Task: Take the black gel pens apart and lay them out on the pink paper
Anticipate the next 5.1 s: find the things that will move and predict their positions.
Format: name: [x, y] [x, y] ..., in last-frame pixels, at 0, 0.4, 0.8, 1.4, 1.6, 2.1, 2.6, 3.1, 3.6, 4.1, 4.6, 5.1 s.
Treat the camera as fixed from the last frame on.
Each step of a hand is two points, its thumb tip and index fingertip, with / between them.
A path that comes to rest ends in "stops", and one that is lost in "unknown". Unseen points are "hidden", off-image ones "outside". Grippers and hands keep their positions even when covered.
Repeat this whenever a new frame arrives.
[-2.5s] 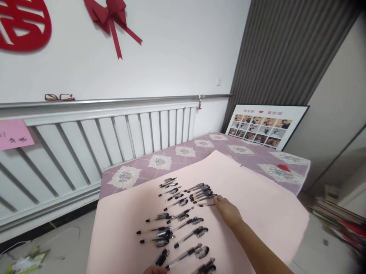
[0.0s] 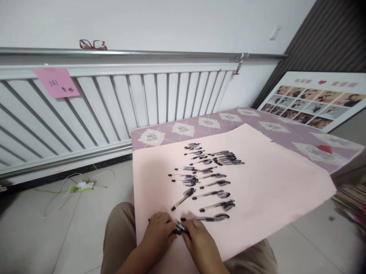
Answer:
black gel pen: [168, 228] [169, 229] [169, 227] [170, 228] [171, 229] [177, 234] [178, 237] [181, 248] [180, 244] [181, 241] [178, 236] [175, 222]
clear pen cap with black clip: [181, 226] [187, 219] [192, 226] [200, 237] [203, 239] [215, 241] [214, 244] [206, 229] [207, 229] [209, 230] [211, 234] [206, 238]
left hand: [173, 235]/[177, 230] [173, 232]/[176, 232] [174, 230]/[178, 229] [177, 231]/[181, 232] [178, 232]/[183, 235] [184, 235]/[192, 229] [186, 233]/[190, 228] [189, 235]/[189, 235] [191, 239]/[188, 235] [188, 238]/[189, 236] [186, 238]/[191, 235] [184, 227]/[191, 225]
right hand: [188, 232]/[181, 226] [191, 225]/[189, 218] [196, 224]/[199, 231] [188, 229]/[186, 230] [191, 231]/[188, 231] [201, 228]/[196, 220] [209, 227]/[203, 231] [194, 223]/[189, 220] [192, 222]/[198, 233] [196, 223]/[197, 227] [197, 226]/[196, 229] [194, 231]/[191, 231]

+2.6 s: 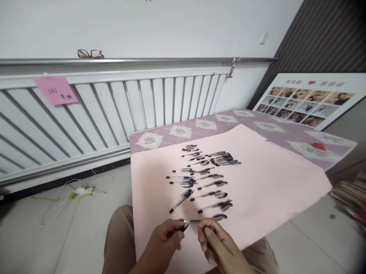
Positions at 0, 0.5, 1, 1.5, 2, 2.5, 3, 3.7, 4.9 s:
black gel pen: [174, 237] [177, 248] [177, 244] [177, 241] [175, 236] [172, 222] [178, 212] [177, 215] [176, 216]
clear pen cap with black clip: [208, 242] [201, 228] [202, 227] [204, 228] [206, 233] [202, 238] [204, 235] [209, 239] [208, 240]
left hand: [183, 233]/[187, 229] [185, 235]/[185, 235] [187, 239]/[184, 235] [184, 238]/[185, 236] [182, 238]/[188, 235] [181, 228]/[188, 225] [181, 215]/[181, 211] [180, 216]/[182, 214] [181, 216]/[182, 216]
right hand: [204, 226]/[199, 230] [189, 223]/[185, 221] [188, 222]/[194, 232] [191, 223]/[193, 227] [193, 226]/[192, 229] [190, 231]/[187, 231] [191, 226]/[190, 228] [196, 230]/[194, 230] [196, 231]/[192, 231]

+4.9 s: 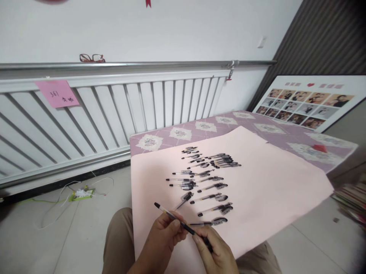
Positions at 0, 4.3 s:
right hand: [195, 235]/[191, 235] [217, 201]/[212, 201]

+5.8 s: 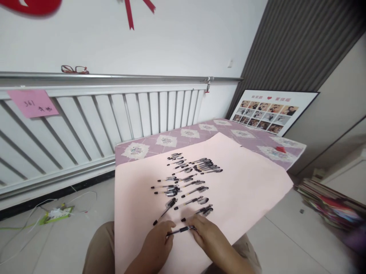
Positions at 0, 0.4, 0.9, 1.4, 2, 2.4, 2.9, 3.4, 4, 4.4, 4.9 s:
black gel pen: [176, 231] [167, 235] [163, 236] [164, 241] [163, 238] [160, 230] [167, 213] [163, 221] [163, 220] [162, 221] [157, 216]
clear pen cap with black clip: hidden hidden [192, 214] [187, 228] [190, 235] [189, 238] [190, 232] [191, 236] [193, 237] [192, 237] [189, 228]
left hand: [169, 236]/[175, 228] [170, 238]/[178, 237] [166, 235]/[173, 233] [169, 238]/[175, 237] [170, 238]/[175, 237] [169, 234]/[172, 231] [161, 219]/[159, 219] [161, 217]/[160, 217] [161, 216]/[161, 216] [161, 218]/[161, 218] [154, 212]/[154, 212]
right hand: [193, 228]/[187, 227] [184, 227]/[175, 227] [186, 213]/[184, 212] [175, 223]/[174, 226] [178, 228]/[179, 235] [177, 234]/[176, 235] [180, 223]/[179, 223] [179, 229]/[180, 232] [181, 229]/[183, 240] [181, 228]/[182, 238] [180, 226]/[182, 219]

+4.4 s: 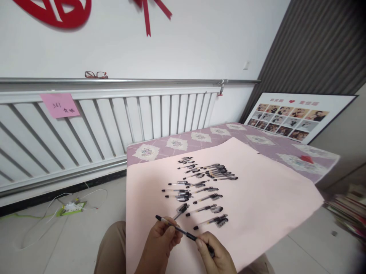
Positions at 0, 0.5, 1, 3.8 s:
black gel pen: [177, 228] [171, 222] [172, 224] [227, 182]
clear pen cap with black clip: [210, 250] [206, 240] [207, 244] [237, 179]
left hand: [176, 224]/[175, 224] [168, 217]/[168, 218] [167, 218]/[167, 218] unknown
right hand: [197, 238]/[198, 249] [197, 236]/[198, 229] [197, 239]/[194, 234] [235, 178]/[235, 176]

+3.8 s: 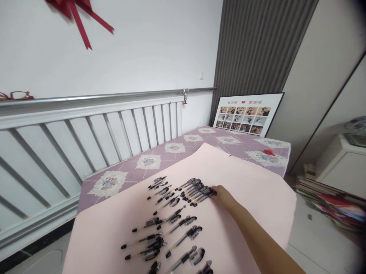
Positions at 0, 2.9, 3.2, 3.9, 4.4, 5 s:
right hand: [209, 193]/[209, 190] [177, 255]/[174, 251] outside outside outside [154, 267]/[157, 260]

